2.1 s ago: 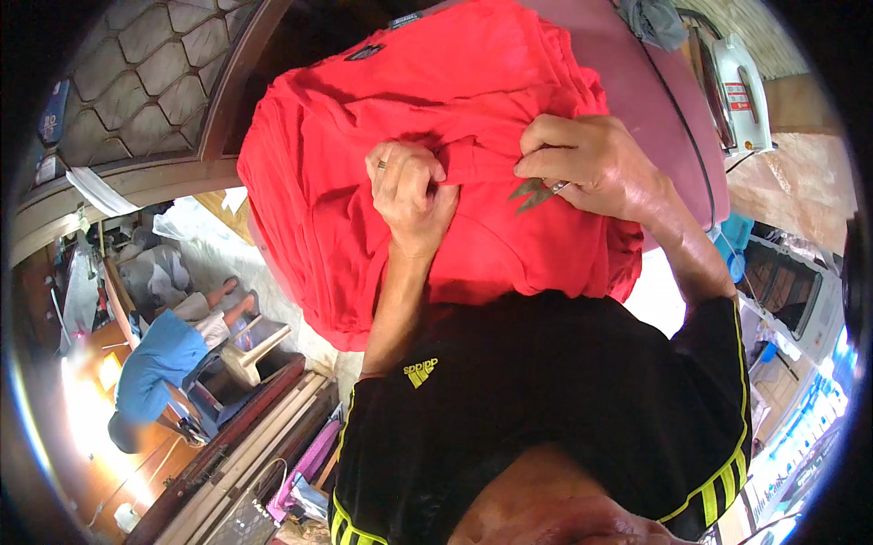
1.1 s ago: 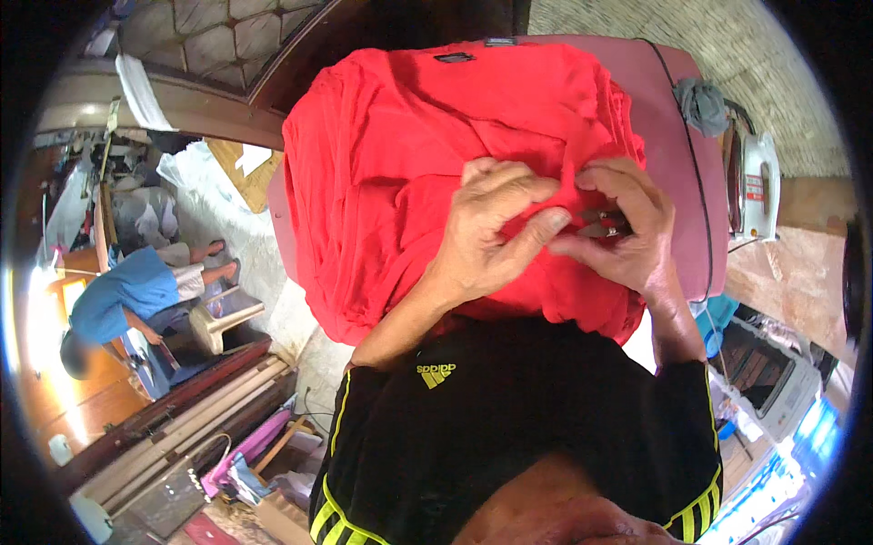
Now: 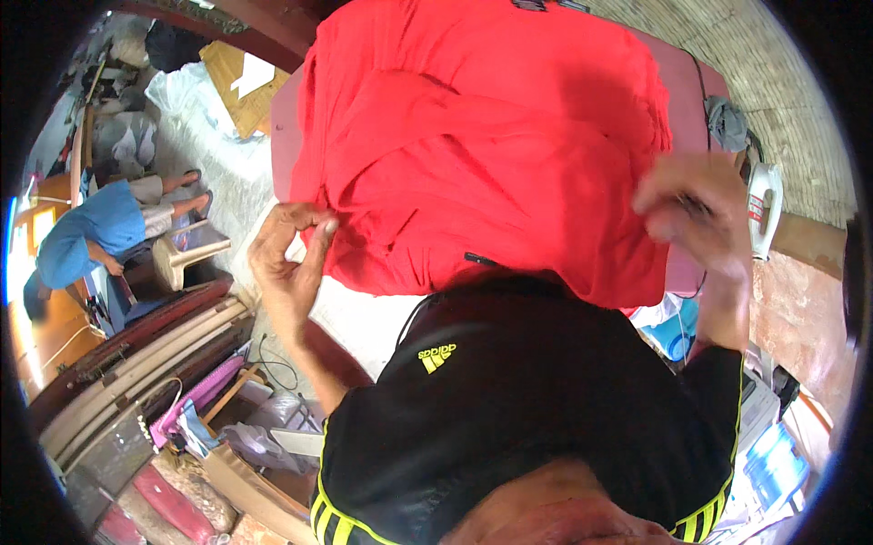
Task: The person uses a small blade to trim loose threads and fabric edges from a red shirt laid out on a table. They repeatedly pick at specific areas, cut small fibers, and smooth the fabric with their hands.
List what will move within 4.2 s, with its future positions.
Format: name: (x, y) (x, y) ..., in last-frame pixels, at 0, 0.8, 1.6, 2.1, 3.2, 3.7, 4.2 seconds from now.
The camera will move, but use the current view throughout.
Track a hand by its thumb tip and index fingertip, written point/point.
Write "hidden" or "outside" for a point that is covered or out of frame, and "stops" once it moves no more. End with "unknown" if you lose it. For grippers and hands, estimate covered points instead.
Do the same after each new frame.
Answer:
small metal thread snips: (693, 207) (583, 173) (562, 205) (528, 218) (554, 202) (538, 223) (535, 225)
left hand: (332, 225)/(324, 216) (467, 212)/(474, 206) (509, 214)/(507, 212) (498, 211)/(499, 210) (501, 221)/(513, 210) (499, 216)/(499, 213) (502, 223)/(511, 218)
right hand: (629, 236)/(639, 202) (554, 179)/(555, 188) (562, 222)/(559, 193) (540, 231)/(544, 212) (561, 212)/(560, 195) (551, 234)/(554, 221) (553, 235)/(556, 229)

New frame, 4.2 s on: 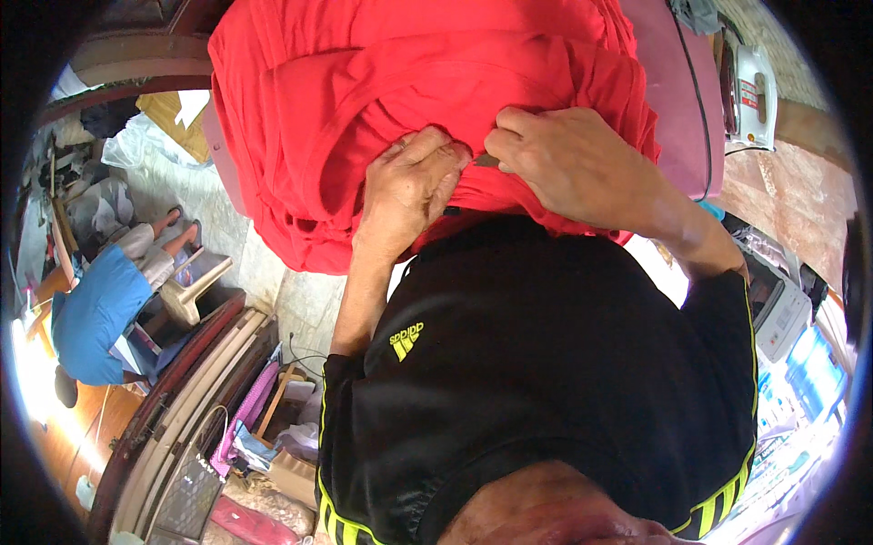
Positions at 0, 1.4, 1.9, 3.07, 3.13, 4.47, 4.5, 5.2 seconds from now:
red T-shirt: (434, 98) (431, 104) (431, 104) (397, 85) (396, 83) (388, 92) (386, 93) (396, 87)
small metal thread snips: (487, 161) (504, 134) (542, 146) outside outside outside outside (507, 126)
left hand: (455, 168)/(462, 159) (443, 188)/(434, 180) (425, 198)/(411, 203) (259, 103)/(234, 77) (261, 103)/(234, 76) (297, 124)/(291, 102) (292, 128)/(294, 105) (248, 193)/(227, 187)
right hand: (511, 165)/(513, 158) (518, 146)/(505, 126) (510, 189)/(514, 147) (320, 13)/(309, 19) (321, 13)/(309, 19) (310, 23)/(304, 18) (302, 26)/(297, 22) (484, 171)/(473, 126)

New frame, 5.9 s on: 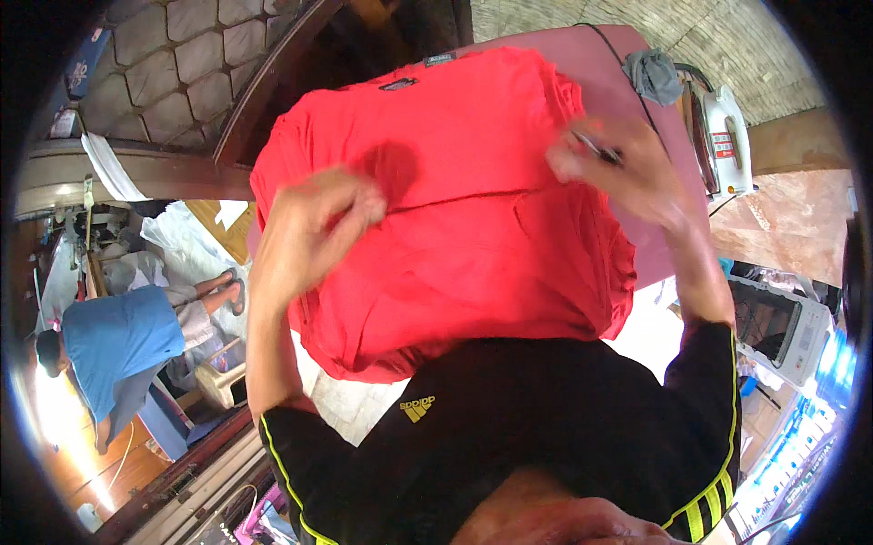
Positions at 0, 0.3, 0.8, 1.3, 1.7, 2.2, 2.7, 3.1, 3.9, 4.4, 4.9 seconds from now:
red T-shirt: (450, 211) (448, 204) (446, 209) (446, 207) (446, 206) (439, 205) (461, 198) (467, 197) stops
small metal thread snips: (597, 147) (481, 76) (466, 73) (439, 76) (443, 76) (426, 81) (578, 76) (553, 67) (565, 60) (505, 44) (491, 39)
left hand: (379, 225)/(368, 201) (411, 97)/(405, 81) (413, 88)/(424, 82) (408, 81)/(411, 81) (411, 79)/(413, 85) (398, 72)/(402, 77) (423, 84)/(416, 82) (498, 62)/(494, 46) (503, 52)/(501, 56) (489, 29)/(476, 36) (490, 24)/(480, 25)
right hand: (560, 163)/(564, 163) (459, 83)/(460, 77) (453, 80)/(456, 67) (444, 80)/(451, 70) (448, 81)/(454, 72) (433, 83)/(438, 74) (551, 73)/(554, 69) (534, 76)/(540, 60) (542, 70)/(540, 57) (515, 48)/(511, 47) (502, 40)/(499, 44)

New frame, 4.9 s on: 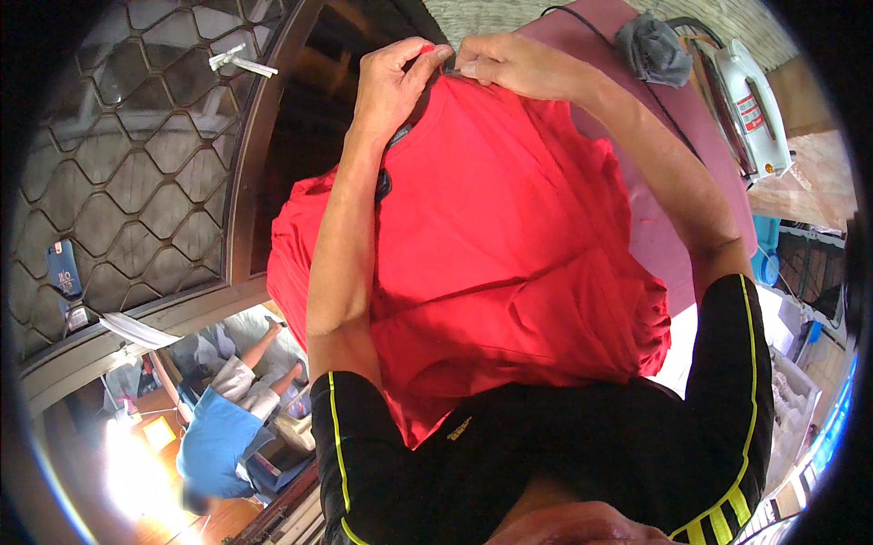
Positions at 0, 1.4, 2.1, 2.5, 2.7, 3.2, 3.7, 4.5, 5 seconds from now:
red T-shirt: (484, 259) (486, 262) (476, 338) (465, 355) (470, 352) (469, 365) (473, 359) (475, 364) (450, 363)
small metal thread snips: (453, 69) (533, 82) (553, 334) (515, 335) (505, 336) (489, 328) (491, 323) (489, 330) (542, 331)
left hand: (445, 53)/(436, 56) (462, 109)/(433, 112) (477, 329)/(463, 291) (476, 320)/(473, 304) (460, 314)/(460, 312) (455, 322)/(454, 328) (453, 320)/(456, 320) (462, 332)/(463, 332) (429, 460)/(424, 451)
right hand: (465, 69)/(465, 72) (507, 88)/(509, 61) (549, 339)/(539, 328) (503, 360)/(507, 317) (509, 351)/(508, 326) (500, 336)/(511, 322) (507, 331)/(504, 315) (502, 335)/(507, 318) (533, 343)/(516, 335)

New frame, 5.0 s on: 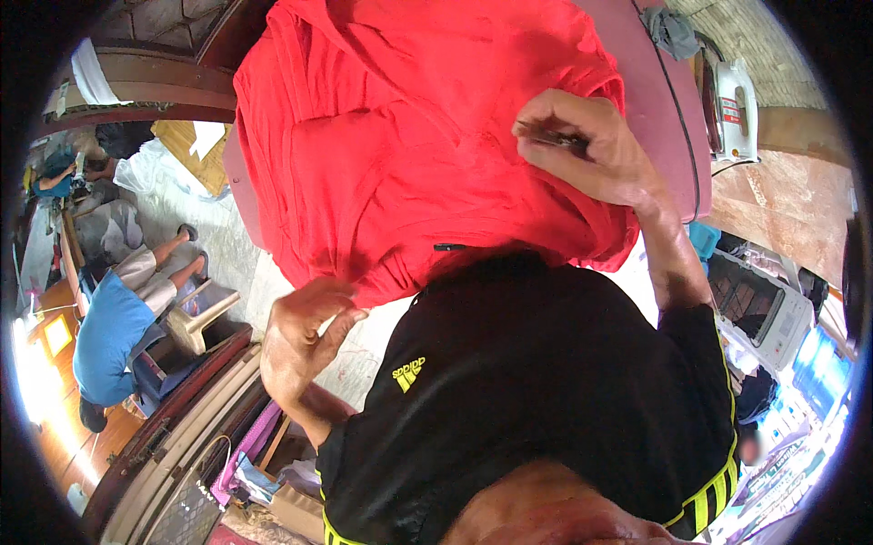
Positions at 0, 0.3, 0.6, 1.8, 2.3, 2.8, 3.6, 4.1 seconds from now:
red T-shirt: (436, 157) (477, 142) (495, 141) (481, 106) (471, 104) (495, 129) stops
small metal thread snips: (551, 136) (561, 132) (572, 132) (524, 138) (510, 141) (607, 132) (576, 133) (574, 132)
left hand: (359, 315)/(355, 300) (491, 160)/(474, 117) (471, 156)/(474, 128) (476, 127)/(482, 135) (485, 131)/(485, 136) (369, 323)/(369, 322) (507, 216)/(506, 205) (522, 166)/(522, 150)
right hand: (536, 152)/(525, 132) (544, 140)/(545, 120) (554, 153)/(559, 119) (535, 149)/(544, 135) (517, 148)/(529, 134) (576, 150)/(565, 113) (565, 144)/(555, 113) (568, 146)/(555, 112)

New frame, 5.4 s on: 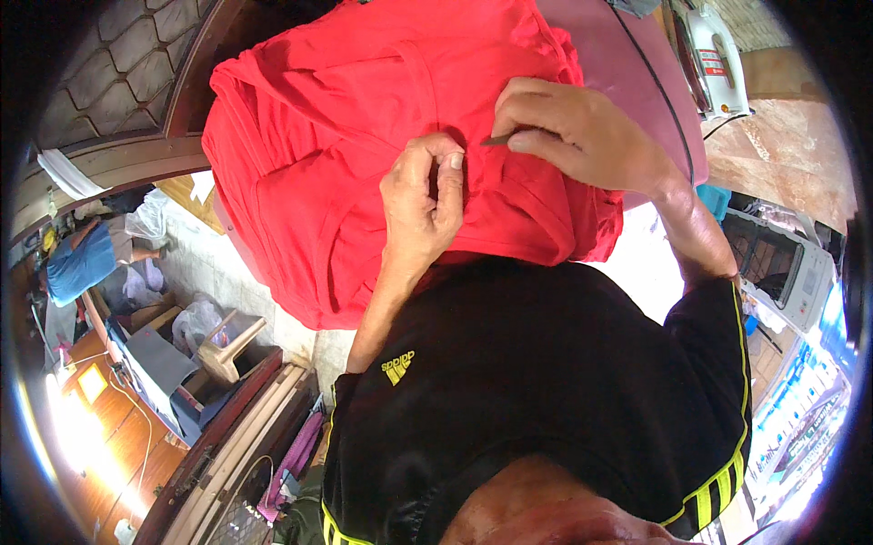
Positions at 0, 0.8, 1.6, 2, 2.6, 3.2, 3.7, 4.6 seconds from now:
red T-shirt: (430, 129) (417, 165) (430, 140) (431, 145) (438, 144) (428, 148) (398, 148) (410, 130)
small metal thread snips: (502, 139) (526, 136) (497, 123) (509, 127) (495, 108) (454, 118) (497, 121) (505, 76)
left hand: (451, 160)/(448, 155) (428, 186)/(413, 163) (407, 149)/(412, 141) (416, 149)/(411, 133) (434, 129)/(436, 125) (424, 128)/(420, 125) (384, 313)/(386, 306) (409, 109)/(397, 68)
right hand: (514, 145)/(505, 130) (526, 147)/(497, 130) (504, 110)/(495, 108) (518, 116)/(495, 110) (487, 129)/(471, 101) (474, 118)/(470, 108) (507, 128)/(477, 109) (494, 78)/(461, 55)

